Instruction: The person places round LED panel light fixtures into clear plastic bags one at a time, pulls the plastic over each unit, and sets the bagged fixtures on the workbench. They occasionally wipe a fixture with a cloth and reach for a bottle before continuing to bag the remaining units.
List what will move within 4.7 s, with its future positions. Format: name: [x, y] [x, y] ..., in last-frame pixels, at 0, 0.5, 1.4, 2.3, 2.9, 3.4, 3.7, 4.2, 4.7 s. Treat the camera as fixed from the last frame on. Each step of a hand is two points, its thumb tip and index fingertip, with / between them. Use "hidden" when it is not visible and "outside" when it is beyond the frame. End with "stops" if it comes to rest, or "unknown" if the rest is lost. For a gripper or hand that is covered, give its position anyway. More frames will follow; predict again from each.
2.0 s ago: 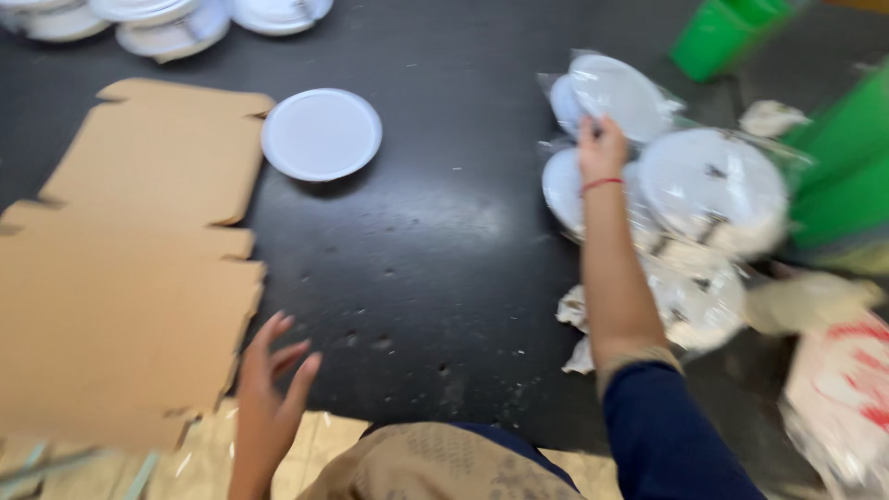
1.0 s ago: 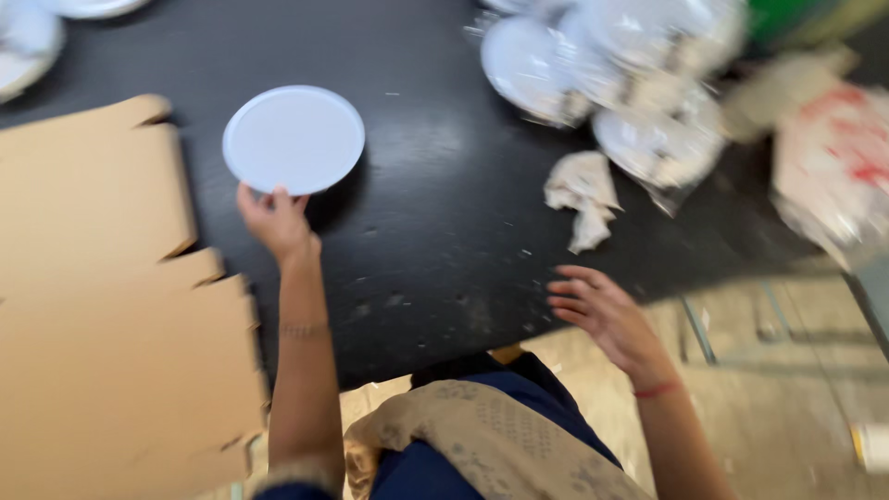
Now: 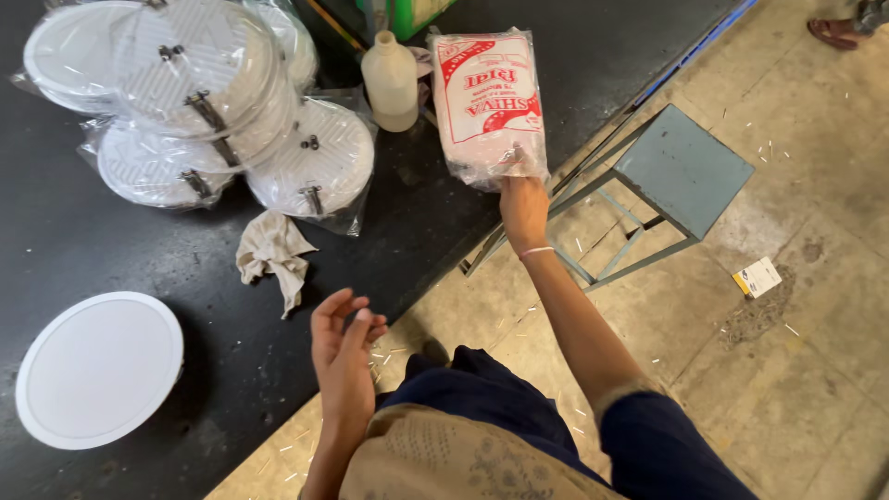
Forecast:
clear plastic bag: [517, 167] [486, 302] [367, 284] outside outside outside outside outside outside
left hand: [359, 319]/[347, 299] [497, 319]/[474, 251] [317, 324]/[320, 306] outside outside outside outside outside outside
right hand: [506, 179]/[511, 156] [511, 298]/[484, 293] [375, 244]/[333, 206] outside outside outside outside outside outside

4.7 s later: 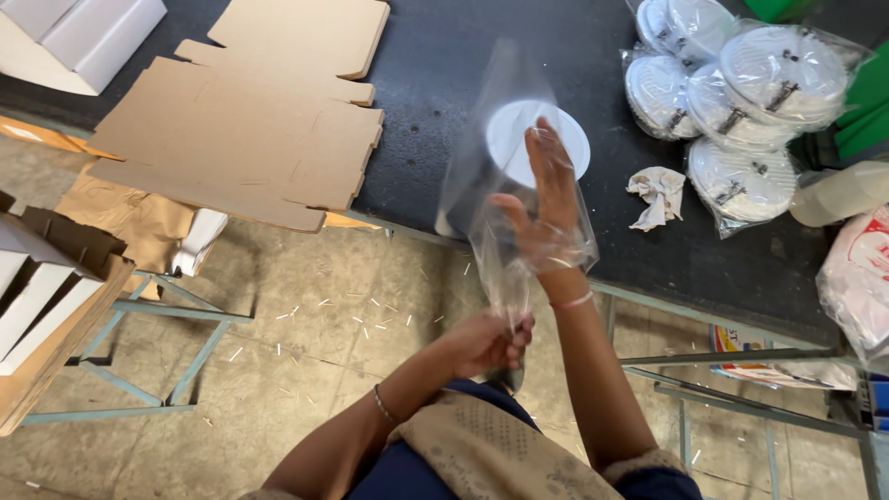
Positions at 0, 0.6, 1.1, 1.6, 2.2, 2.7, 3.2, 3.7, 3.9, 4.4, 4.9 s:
round white LED fixture: [538, 143] [538, 143] [538, 143] [546, 143] [609, 138] [571, 190] [549, 216] [537, 186] [533, 183] [525, 160] [521, 182]
clear plastic bag: [511, 187] [478, 211] [467, 156] [447, 148] [471, 156] [470, 171] [517, 176] [586, 161] [542, 187] [532, 160] [526, 159]
left hand: [516, 312]/[519, 326] [414, 179]/[406, 166] [494, 176]/[451, 117] [491, 163]/[500, 130] [523, 126]/[527, 111] [532, 156]/[534, 141] [583, 192]/[587, 156] [655, 227]/[675, 175] [534, 228]/[547, 155] [533, 176]/[550, 153] [514, 126]/[513, 115]
right hand: [499, 201]/[542, 141] [465, 253]/[501, 151] [494, 223]/[535, 125] [551, 189]/[548, 165] [684, 122]/[668, 122] [653, 179]/[639, 176] [627, 198]/[609, 201] [600, 194]/[588, 188] [590, 191]/[579, 184] [582, 166]/[567, 168] [608, 138]/[594, 140]

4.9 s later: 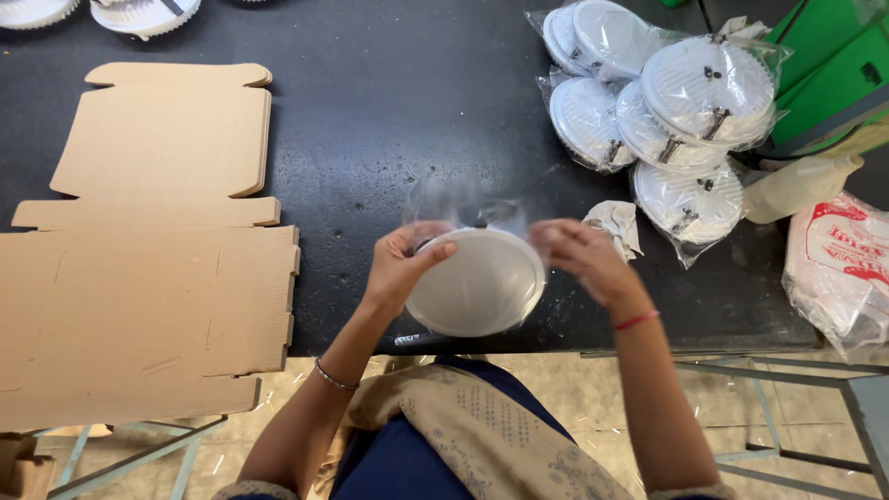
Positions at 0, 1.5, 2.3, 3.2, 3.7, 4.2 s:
round white LED fixture: [474, 281] [476, 297] [480, 298] [497, 290] [491, 281] outside
clear plastic bag: [474, 271] [474, 290] [478, 292] [495, 288] [488, 280] outside
left hand: [451, 246]/[447, 225] [476, 229]/[476, 219] [488, 246]/[483, 215] [500, 270]/[497, 246] [489, 261]/[476, 204] [361, 316]/[325, 282]
right hand: [557, 227]/[541, 225] [489, 257]/[484, 248] [487, 252]/[495, 252] [500, 247]/[483, 237] [510, 246]/[501, 230] [609, 31]/outside

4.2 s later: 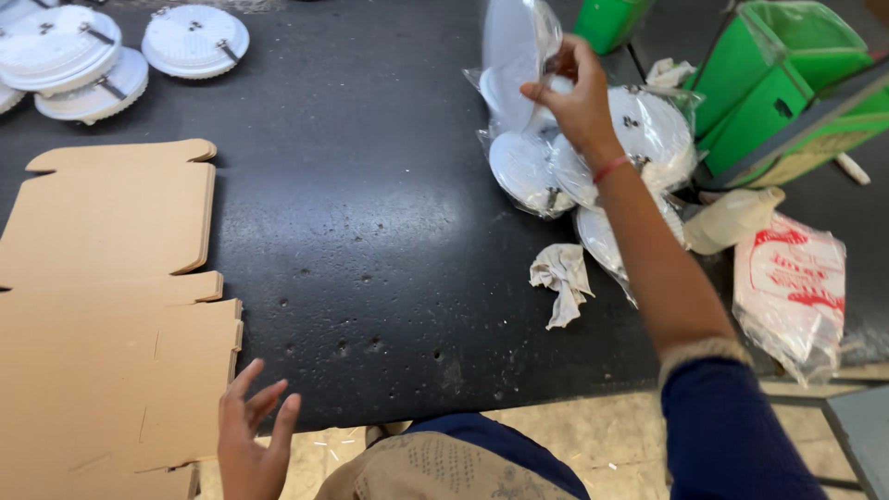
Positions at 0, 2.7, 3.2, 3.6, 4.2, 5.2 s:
round white LED fixture: [515, 56] [548, 87] stops
clear plastic bag: [518, 56] [548, 87] stops
round white LED fixture: [196, 37] [262, 72] [390, 230] [417, 279] [446, 221] [451, 227]
round white LED fixture: hidden [276, 99] [386, 253] [371, 299] [369, 318] [377, 314]
crumpled off-white cloth: [561, 279] [561, 279] [561, 279] [561, 279] [561, 279] [613, 293]
left hand: [294, 399]/[255, 366] [253, 101]/[229, 84] [358, 265]/[344, 234] [359, 328]/[332, 297] [333, 358]/[305, 326] [298, 356]/[272, 344]

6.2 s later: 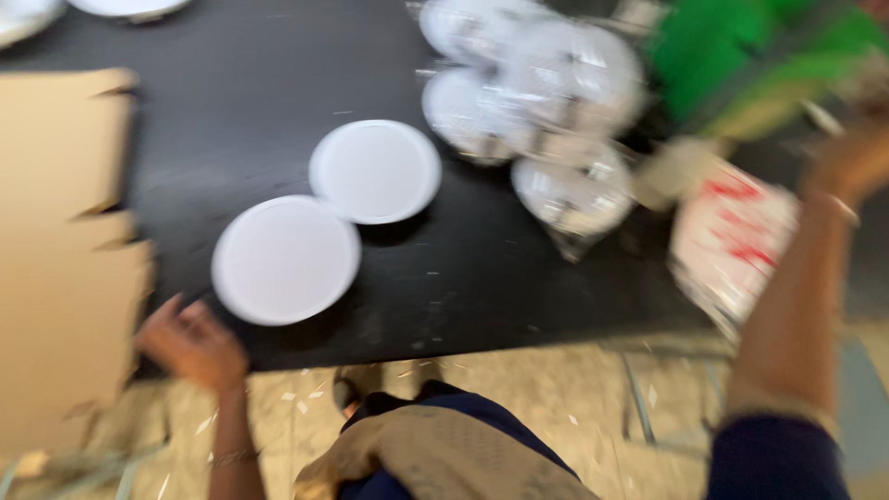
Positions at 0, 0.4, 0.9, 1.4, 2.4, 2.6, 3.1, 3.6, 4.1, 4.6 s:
crumpled off-white cloth: [650, 173] [694, 142] [716, 141] [787, 220] [482, 182] [344, 213] [306, 240] [264, 272] [218, 255] [246, 269]
translucent plastic bottle: [675, 172] [666, 175] [674, 176] [792, 158] [671, 191] stops
left hand: [190, 307]/[180, 301] [187, 318]/[177, 312] [188, 318]/[186, 312] [197, 302]/[189, 299] [214, 297]/[212, 286] [242, 293]/[238, 277] [252, 303]/[233, 271] [249, 303]/[231, 271] [232, 300]/[231, 274] [241, 297]/[234, 269]
right hand: outside [718, 126]/[725, 118] [723, 138]/[731, 131] [808, 188]/[806, 172] [508, 170]/[500, 169] [352, 209]/[348, 193] [325, 262]/[293, 236] [293, 295]/[254, 275] [256, 290]/[218, 264] [268, 295]/[236, 268]

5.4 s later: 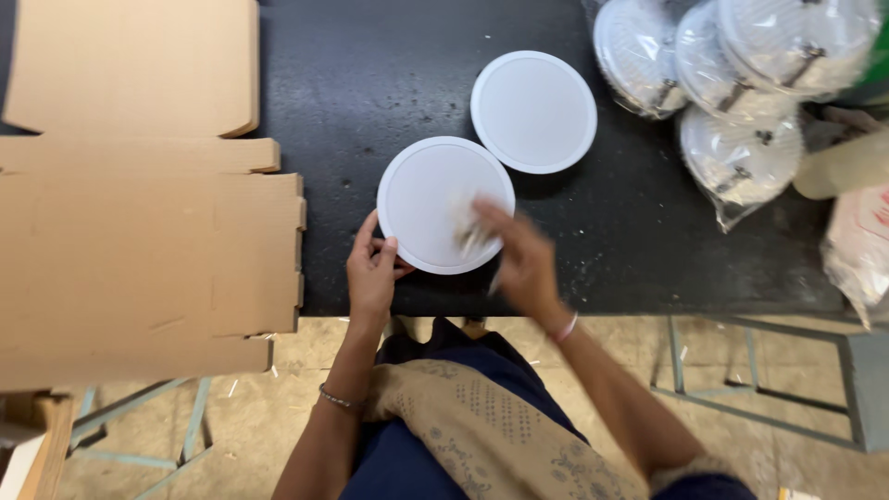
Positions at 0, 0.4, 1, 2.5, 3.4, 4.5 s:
round white LED fixture: [446, 206] [451, 203] [436, 234] [427, 240] stops
crumpled off-white cloth: [476, 231] [403, 299] [597, 195] [567, 79] [496, 75] [574, 97]
left hand: [393, 240]/[381, 211] [383, 227]/[380, 207] [371, 234]/[362, 210] [479, 124]/[475, 87] [473, 121]/[469, 92] [471, 112]/[472, 91]
right hand: [498, 249]/[469, 213] [437, 325]/[399, 316] [610, 196]/[597, 169] [578, 110]/[561, 73] [517, 107]/[500, 67] [583, 127]/[570, 94]

